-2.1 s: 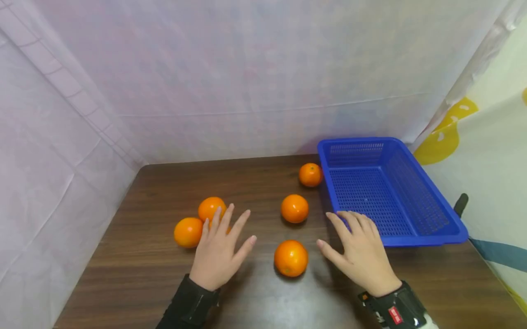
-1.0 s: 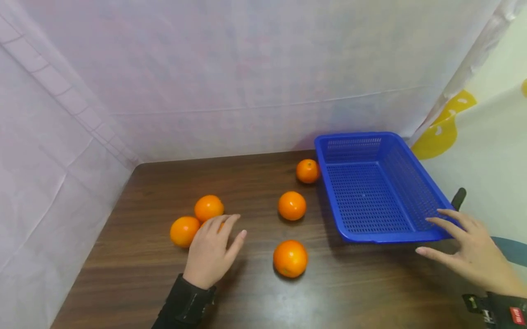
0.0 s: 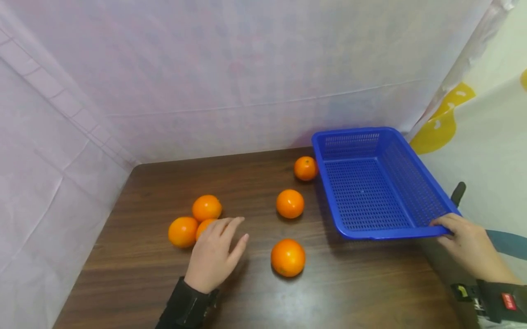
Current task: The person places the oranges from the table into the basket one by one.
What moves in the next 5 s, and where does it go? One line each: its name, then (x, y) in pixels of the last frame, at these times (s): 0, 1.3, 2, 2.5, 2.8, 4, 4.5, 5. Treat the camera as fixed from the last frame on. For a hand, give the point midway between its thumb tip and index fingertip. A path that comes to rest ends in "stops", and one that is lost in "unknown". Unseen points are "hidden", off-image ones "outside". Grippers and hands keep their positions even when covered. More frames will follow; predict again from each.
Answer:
orange: (288, 258) (288, 258) (293, 257) (296, 253) (297, 251) (301, 241) (308, 228) (319, 214)
left hand: (244, 227) (296, 259) (301, 259) (304, 254) (307, 253) (310, 241) (315, 227) (326, 214)

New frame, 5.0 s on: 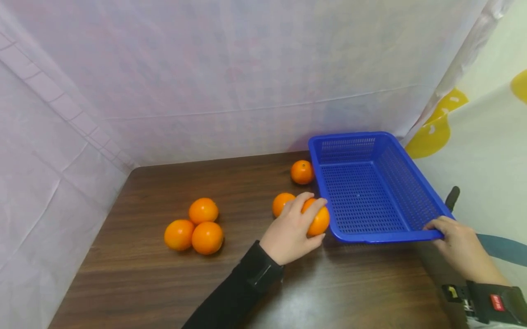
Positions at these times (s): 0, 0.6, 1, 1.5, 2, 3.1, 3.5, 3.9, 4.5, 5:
orange: (314, 217) (329, 210) (339, 210) (350, 210) (353, 209) (358, 214) (355, 218) (354, 217) stops
left hand: (322, 217) (337, 211) (347, 212) (358, 213) (362, 212) (366, 219) (364, 220) (364, 222) (365, 223) (369, 219)

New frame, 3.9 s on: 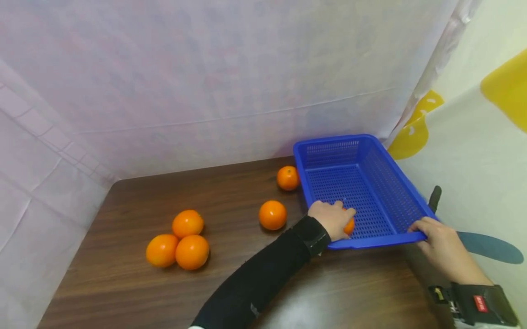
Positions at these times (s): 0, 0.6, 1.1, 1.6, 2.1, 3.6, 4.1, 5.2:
left hand: (351, 225) (352, 226) (356, 223) (354, 216) (346, 206) (295, 199) (282, 203) (285, 208)

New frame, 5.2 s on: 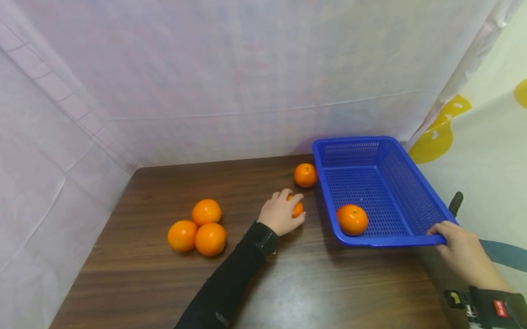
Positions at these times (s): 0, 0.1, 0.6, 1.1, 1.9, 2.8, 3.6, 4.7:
orange: (291, 206) (291, 206) (291, 207) (290, 207) (290, 208) (294, 204) (302, 198) (323, 190)
left hand: (302, 204) (302, 205) (301, 206) (300, 208) (299, 208) (303, 204) (310, 198) (332, 191)

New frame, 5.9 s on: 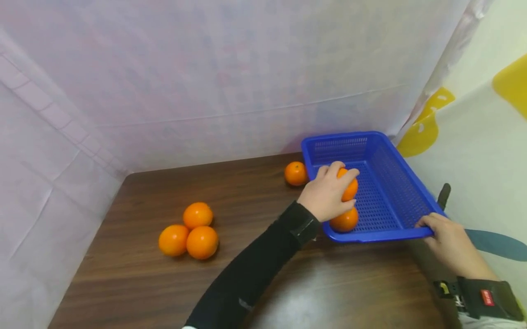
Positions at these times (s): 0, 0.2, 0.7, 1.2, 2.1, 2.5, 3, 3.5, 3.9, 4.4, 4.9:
orange: (344, 185) (352, 186) (361, 188) (368, 184) (379, 189) (379, 193) (379, 203) (379, 207) (379, 208) (380, 211) (379, 215)
left hand: (354, 186) (361, 188) (370, 190) (379, 186) (389, 193) (389, 199) (388, 207) (389, 212) (390, 213) (390, 217) (390, 220)

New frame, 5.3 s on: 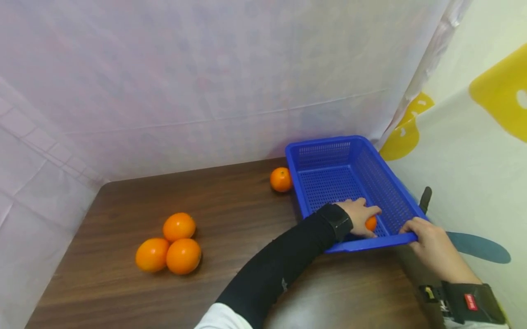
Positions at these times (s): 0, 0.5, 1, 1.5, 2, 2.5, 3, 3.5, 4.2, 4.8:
left hand: (377, 225) (382, 219) (384, 207) (378, 201) (362, 196) (337, 193) (312, 190) (292, 189) (282, 183) (287, 177)

